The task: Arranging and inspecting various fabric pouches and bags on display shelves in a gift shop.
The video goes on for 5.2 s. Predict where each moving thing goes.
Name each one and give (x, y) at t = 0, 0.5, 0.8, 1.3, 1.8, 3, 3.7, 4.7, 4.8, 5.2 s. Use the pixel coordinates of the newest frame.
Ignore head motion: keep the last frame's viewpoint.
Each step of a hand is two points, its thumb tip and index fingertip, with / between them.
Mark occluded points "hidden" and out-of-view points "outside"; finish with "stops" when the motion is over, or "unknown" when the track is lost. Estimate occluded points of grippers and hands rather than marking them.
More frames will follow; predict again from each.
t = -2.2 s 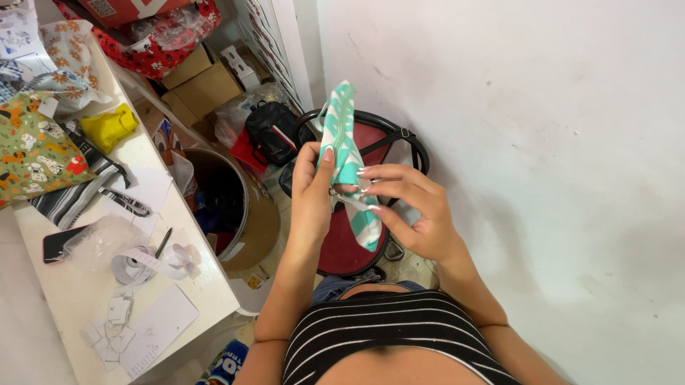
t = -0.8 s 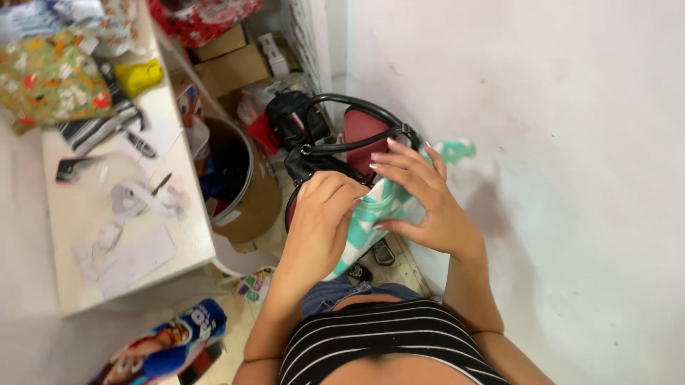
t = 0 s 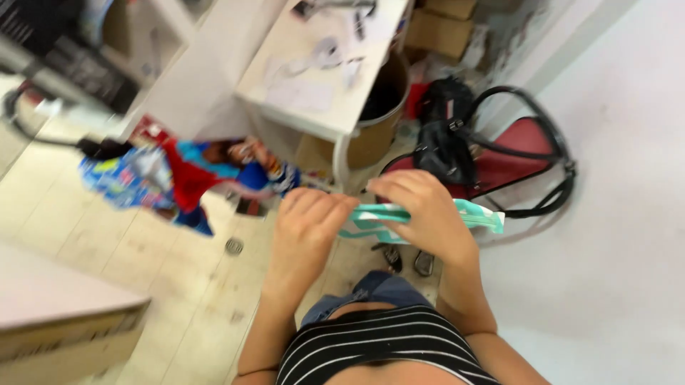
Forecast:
teal and white chevron pouch: (380, 220) (248, 332) (199, 364) (106, 353) outside outside outside outside outside outside
left hand: (351, 205)/(354, 204) (221, 343)/(210, 327) outside/(174, 376) (120, 350)/(90, 357) (15, 364)/outside outside outside outside outside outside
right hand: (376, 213)/(371, 189) (248, 317)/(235, 320) (203, 354)/(177, 365) (103, 336)/(98, 345) outside outside outside outside outside outside

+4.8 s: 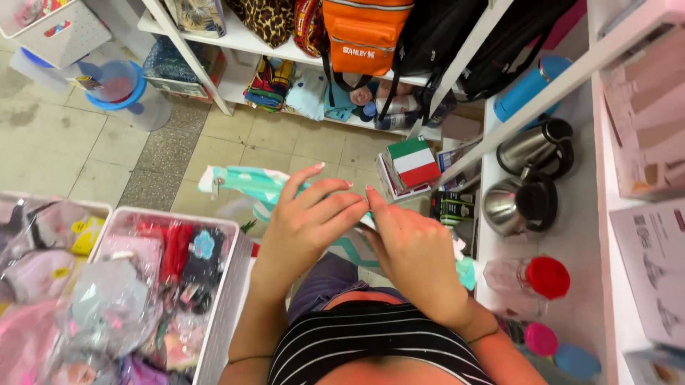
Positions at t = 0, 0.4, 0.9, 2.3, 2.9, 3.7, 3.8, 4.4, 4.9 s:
teal and white chevron pouch: (348, 233) (327, 130) (234, 58) outside outside outside outside outside outside
left hand: (362, 206)/(364, 208) (316, 53)/(319, 53) outside outside outside outside outside outside outside
right hand: (368, 224)/(369, 192) (356, 91)/(331, 58) (253, 1)/outside outside outside outside outside outside outside

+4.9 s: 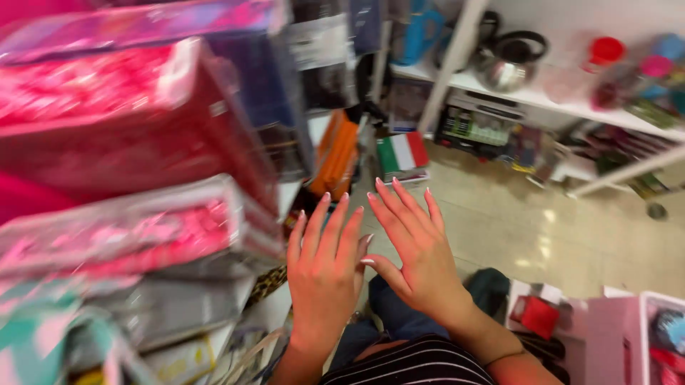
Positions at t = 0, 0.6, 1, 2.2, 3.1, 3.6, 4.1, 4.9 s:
left hand: (367, 234)/(360, 213) (653, 139)/(668, 118) outside outside outside outside outside outside
right hand: (363, 259)/(369, 198) (627, 155)/(666, 113) outside outside outside outside outside outside

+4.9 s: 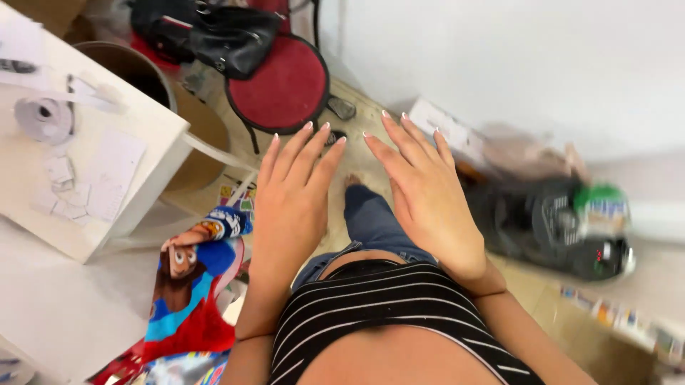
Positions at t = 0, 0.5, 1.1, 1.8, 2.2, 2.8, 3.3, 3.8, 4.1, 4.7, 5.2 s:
green dog-print pouch: hidden hidden hidden outside outside outside outside outside outside (195, 226) (470, 318)
left hand: (315, 172)/(342, 143) (255, 31)/outside (61, 34)/outside outside outside outside outside outside (49, 43)/(75, 89) (212, 223)/(219, 209) (454, 305)/(446, 313)
right hand: (403, 176)/(368, 140) (268, 40)/(239, 12) (85, 33)/(42, 15) outside outside outside outside outside outside/(18, 34) (209, 189)/(192, 231) (407, 296)/(406, 288)

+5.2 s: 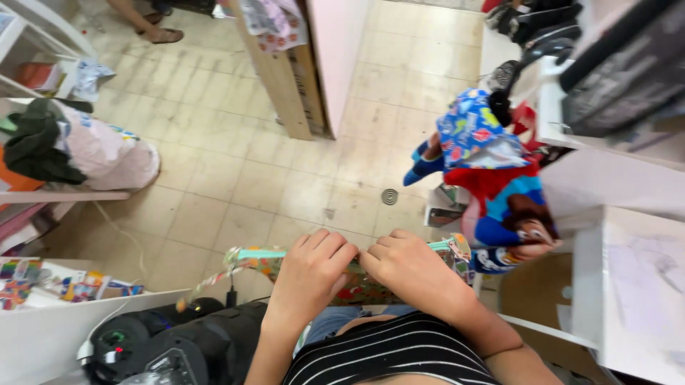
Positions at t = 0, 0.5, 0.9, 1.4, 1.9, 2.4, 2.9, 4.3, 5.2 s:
green dog-print pouch: (359, 276) (284, 210) (315, 106) outside outside outside outside outside outside
left hand: (332, 267)/(345, 261) (292, 210)/(296, 201) (319, 106)/(322, 102) (397, 9)/outside outside outside outside outside outside
right hand: (373, 262)/(380, 270) (297, 199)/(302, 201) (342, 135)/(332, 100) (419, 20)/(411, 11) outside outside outside outside outside

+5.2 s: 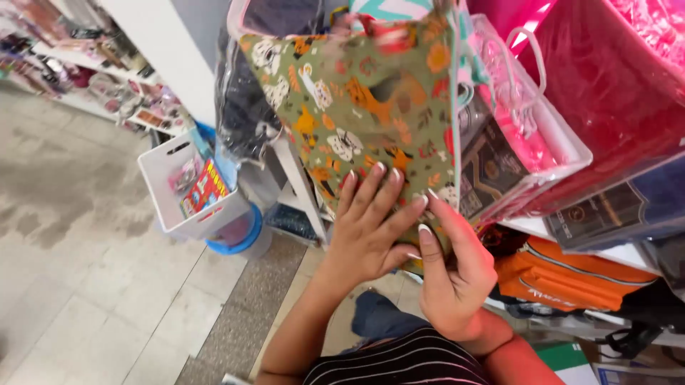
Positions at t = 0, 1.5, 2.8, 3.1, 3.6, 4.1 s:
green dog-print pouch: (369, 128) outside outside outside outside hidden
left hand: (414, 257)/(425, 202) (328, 31)/outside (353, 62)/(373, 25) (366, 85)/(390, 67) (434, 205)/(470, 196) outside
right hand: (426, 230)/(438, 203) (346, 51)/(341, 27) (364, 79)/(377, 28) (374, 114)/(396, 66) (425, 227)/(480, 198) outside

